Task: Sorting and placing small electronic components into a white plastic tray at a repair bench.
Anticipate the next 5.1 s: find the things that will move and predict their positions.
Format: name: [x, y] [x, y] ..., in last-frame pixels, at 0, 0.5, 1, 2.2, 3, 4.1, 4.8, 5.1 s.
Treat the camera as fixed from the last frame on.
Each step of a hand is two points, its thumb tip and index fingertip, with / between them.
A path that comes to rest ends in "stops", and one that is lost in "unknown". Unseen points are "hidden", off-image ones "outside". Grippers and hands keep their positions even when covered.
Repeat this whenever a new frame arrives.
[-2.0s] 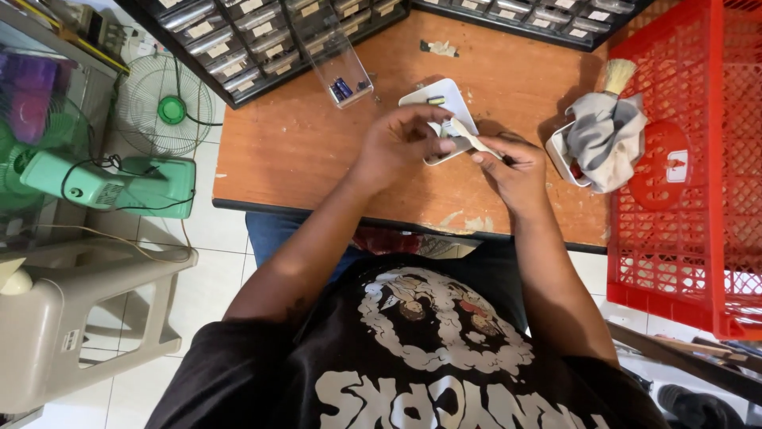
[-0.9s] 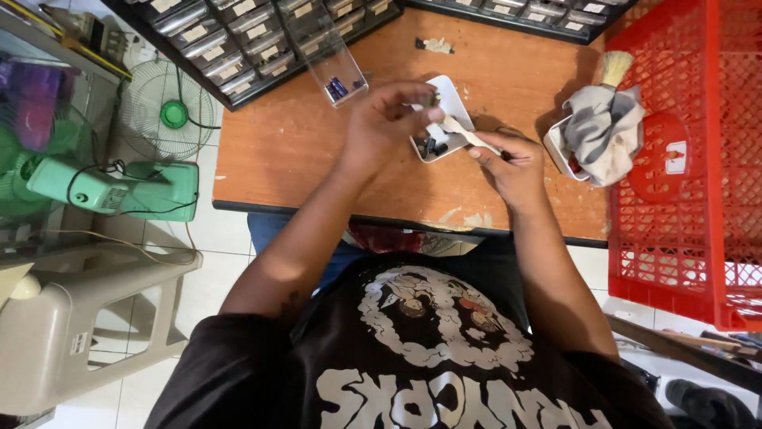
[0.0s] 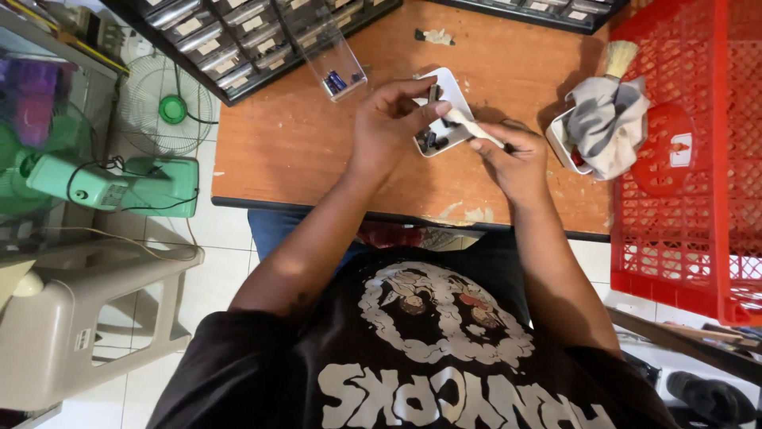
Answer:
small dark blue capacitor: [433, 94] [452, 118] [447, 98] [457, 105] [439, 97] [446, 98] [430, 98] [443, 110]
left hand: [450, 104]/[432, 74] [458, 132]/[450, 113] [460, 119]/[454, 94] [468, 120]/[460, 92] [436, 105]/[431, 83] [441, 106]/[448, 89] [421, 101]/[437, 89] [432, 111]/[443, 98]
right hand: [463, 143]/[474, 122] [477, 135]/[480, 120] [475, 135]/[478, 118] [474, 136]/[474, 119] [469, 134]/[479, 115] [473, 136]/[475, 119] [467, 137]/[476, 136] [474, 132]/[494, 136]

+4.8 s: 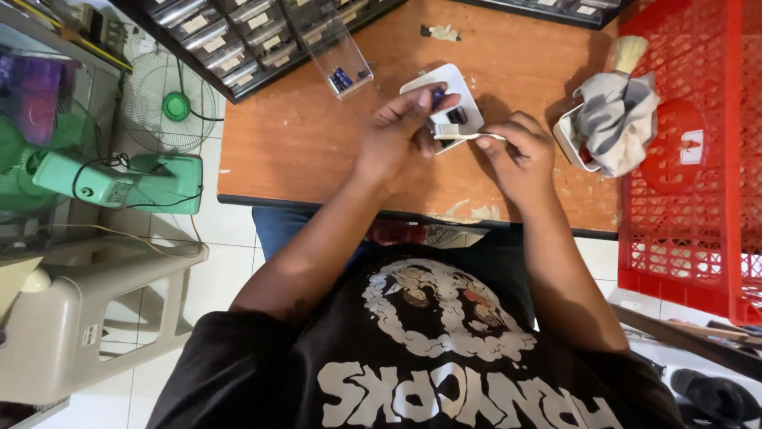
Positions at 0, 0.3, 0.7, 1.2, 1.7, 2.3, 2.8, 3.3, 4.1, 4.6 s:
white toothbrush: [482, 136] [488, 130] [489, 133] [510, 119] [511, 118] [513, 112] [522, 125] [518, 183] [511, 176] [525, 170]
small dark blue capacitor: [437, 95] [451, 108] [453, 108] [464, 122] [472, 123] [468, 120] [385, 70] [364, 60] [338, 48] [338, 48]
small dark blue capacitor: hidden [412, 101] [412, 101] [412, 101] [412, 101] [412, 101] [412, 101] [412, 101] [448, 85] [472, 73]
left hand: [428, 99]/[443, 87] [439, 109]/[449, 96] [442, 108]/[449, 93] [452, 127]/[457, 112] [460, 129]/[465, 113] [456, 127]/[461, 111] [378, 78]/[381, 70] [356, 70]/[346, 64] [412, 97]/[422, 99] [471, 84]/[474, 73]
right hand: [474, 134]/[483, 133] [481, 130]/[501, 133] [485, 133]/[514, 130] [500, 127]/[537, 103] [498, 123]/[529, 105] [510, 122]/[534, 90] [520, 125]/[538, 125] [515, 186]/[533, 182] [508, 174]/[523, 180] [530, 168]/[534, 181]

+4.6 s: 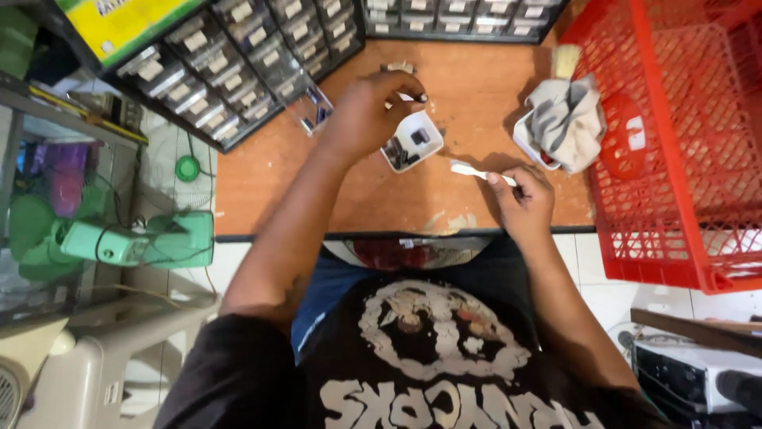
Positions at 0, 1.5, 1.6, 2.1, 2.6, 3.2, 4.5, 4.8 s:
white toothbrush: [489, 176] [434, 38] [428, 44] [427, 46] [432, 43] [428, 42] [427, 44] [434, 39]
small dark blue capacitor: [420, 98] [405, 55] [404, 56] [403, 55] hidden hidden hidden hidden
left hand: [421, 106]/[421, 97] [409, 65]/[405, 52] [407, 63]/[403, 58] [408, 54]/[396, 38] [407, 56]/[399, 44] [404, 53]/[400, 40] [414, 58]/[406, 37] [403, 50]/[397, 34]
right hand: [492, 173]/[500, 185] [428, 31]/[455, 58] [421, 38]/[450, 57] [418, 42]/[449, 58] [420, 34]/[445, 50] [417, 33]/[443, 44] [416, 42]/[448, 52] [429, 33]/[457, 50]

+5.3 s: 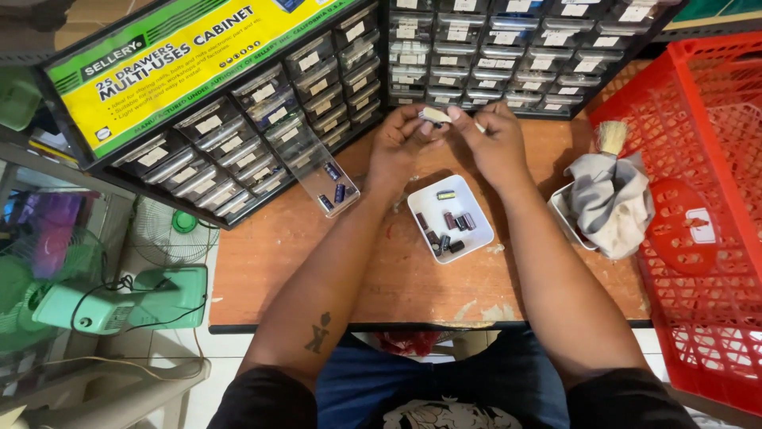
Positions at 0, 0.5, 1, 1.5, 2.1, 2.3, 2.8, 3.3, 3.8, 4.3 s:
white toothbrush: [458, 120] [465, 112] [457, 122] [457, 123] [458, 120] [459, 116] [456, 121] [473, 109] [461, 119] [457, 123]
left hand: [428, 122]/[426, 107] [415, 113]/[418, 96] [421, 119]/[425, 105] [410, 115]/[416, 101] [417, 116]/[422, 102] [415, 116]/[420, 102] [419, 120]/[425, 108] [436, 126]/[439, 114] [424, 121]/[426, 103] [417, 118]/[420, 101]
right hand: [452, 115]/[475, 143] [465, 108]/[482, 141] [452, 115]/[474, 136] [452, 118]/[477, 135] [455, 113]/[475, 133] [454, 111]/[476, 133] [451, 115]/[473, 132] [472, 100]/[487, 128] [457, 114]/[484, 132] [450, 118]/[478, 138]

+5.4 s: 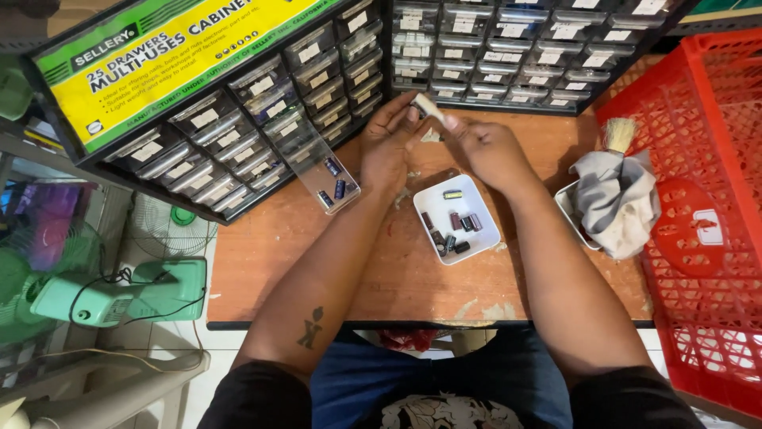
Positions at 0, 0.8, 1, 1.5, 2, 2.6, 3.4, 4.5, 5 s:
left hand: [413, 110]/[410, 94] [415, 109]/[408, 95] [416, 109]/[408, 96] [419, 110]/[408, 95] [425, 117]/[409, 95] [424, 117]/[411, 96] [427, 115]/[410, 94] [427, 116]/[414, 96] [433, 118]/[421, 102]
right hand: [448, 122]/[454, 154] [438, 123]/[448, 158] [436, 123]/[445, 159] [449, 132]/[461, 167] [449, 118]/[459, 160] [450, 118]/[479, 159] [455, 125]/[472, 164] [450, 130]/[439, 122] [457, 123]/[451, 114]

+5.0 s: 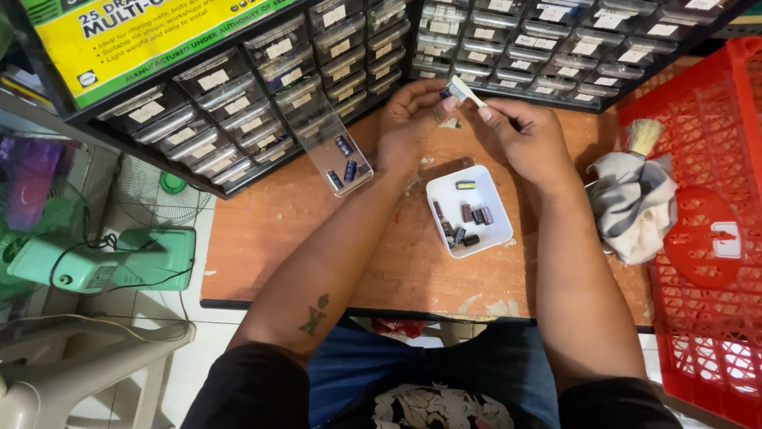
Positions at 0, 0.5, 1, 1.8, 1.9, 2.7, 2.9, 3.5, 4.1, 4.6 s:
right hand: [482, 111]/[476, 100] [474, 118]/[469, 110] [469, 118]/[464, 119] [474, 115]/[465, 118] [475, 116]/[466, 116] [468, 120]/[466, 120] [470, 119]/[466, 118] [471, 122]/[466, 119] [474, 124]/[463, 128] [475, 118]/[464, 123]

